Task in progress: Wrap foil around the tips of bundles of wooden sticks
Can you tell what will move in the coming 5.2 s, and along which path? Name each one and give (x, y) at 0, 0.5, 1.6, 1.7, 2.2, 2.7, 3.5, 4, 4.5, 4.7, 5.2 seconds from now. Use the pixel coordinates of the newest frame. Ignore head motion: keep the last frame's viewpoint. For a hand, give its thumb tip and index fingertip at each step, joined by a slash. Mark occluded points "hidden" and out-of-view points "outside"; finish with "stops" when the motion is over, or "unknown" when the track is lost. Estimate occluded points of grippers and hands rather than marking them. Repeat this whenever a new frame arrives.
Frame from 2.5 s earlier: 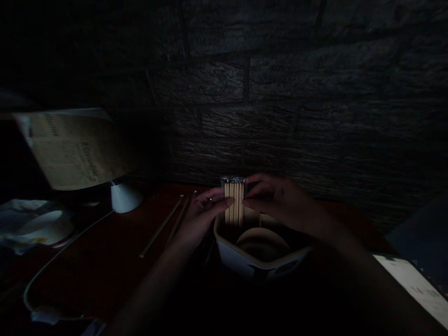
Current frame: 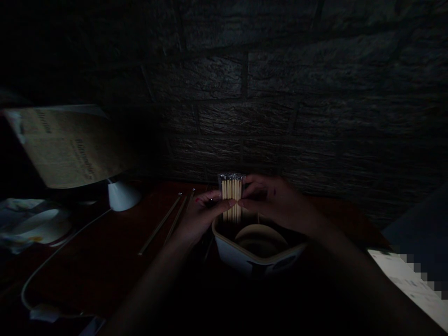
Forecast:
left hand: (235, 202)/(235, 194) (237, 203)/(236, 193) (230, 194)/(227, 188) (230, 195)/(228, 189) (233, 198)/(233, 192) (235, 201)/(235, 194) stops

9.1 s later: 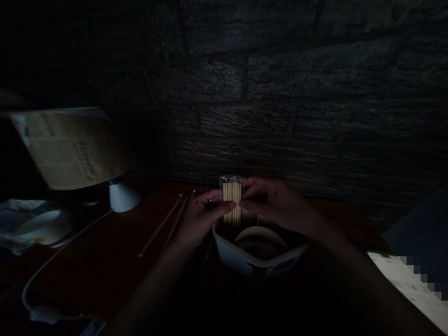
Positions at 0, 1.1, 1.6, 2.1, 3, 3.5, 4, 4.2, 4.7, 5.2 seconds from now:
left hand: (237, 203)/(235, 194) (236, 203)/(236, 192) (231, 198)/(232, 190) (221, 188)/(234, 191) (223, 191)/(233, 193) (233, 199)/(235, 193) (236, 200)/(239, 195) stops
right hand: (243, 205)/(235, 193) (241, 201)/(236, 184) (242, 201)/(239, 181) (255, 243)/(250, 244) (249, 242)/(245, 245) stops

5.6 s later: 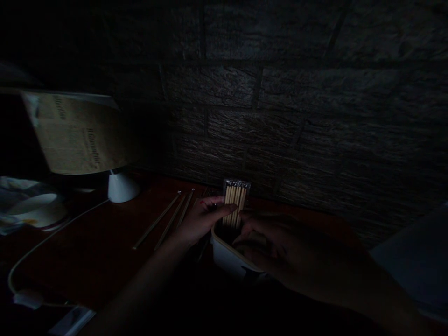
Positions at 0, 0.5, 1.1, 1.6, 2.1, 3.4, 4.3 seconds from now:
left hand: (237, 205)/(241, 201) (238, 205)/(241, 202) (238, 206)/(241, 202) (240, 207)/(242, 203) (239, 208)/(241, 205) (240, 208)/(241, 206) (235, 203)/(235, 194)
right hand: (251, 247)/(242, 245) (248, 253)/(240, 248) (249, 253)/(240, 248) (246, 251)/(238, 244) (247, 253)/(239, 247) (247, 251)/(237, 245) (248, 201)/(251, 177)

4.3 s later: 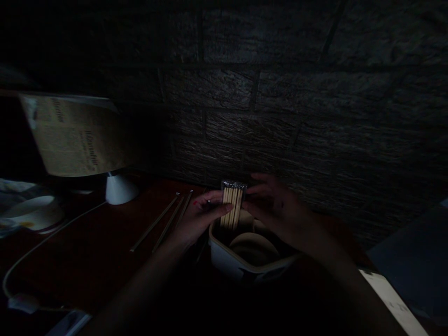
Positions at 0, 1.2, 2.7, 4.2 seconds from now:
right hand: (246, 203)/(249, 179) (240, 206)/(241, 181) (238, 208)/(235, 205) (239, 206)/(236, 203)

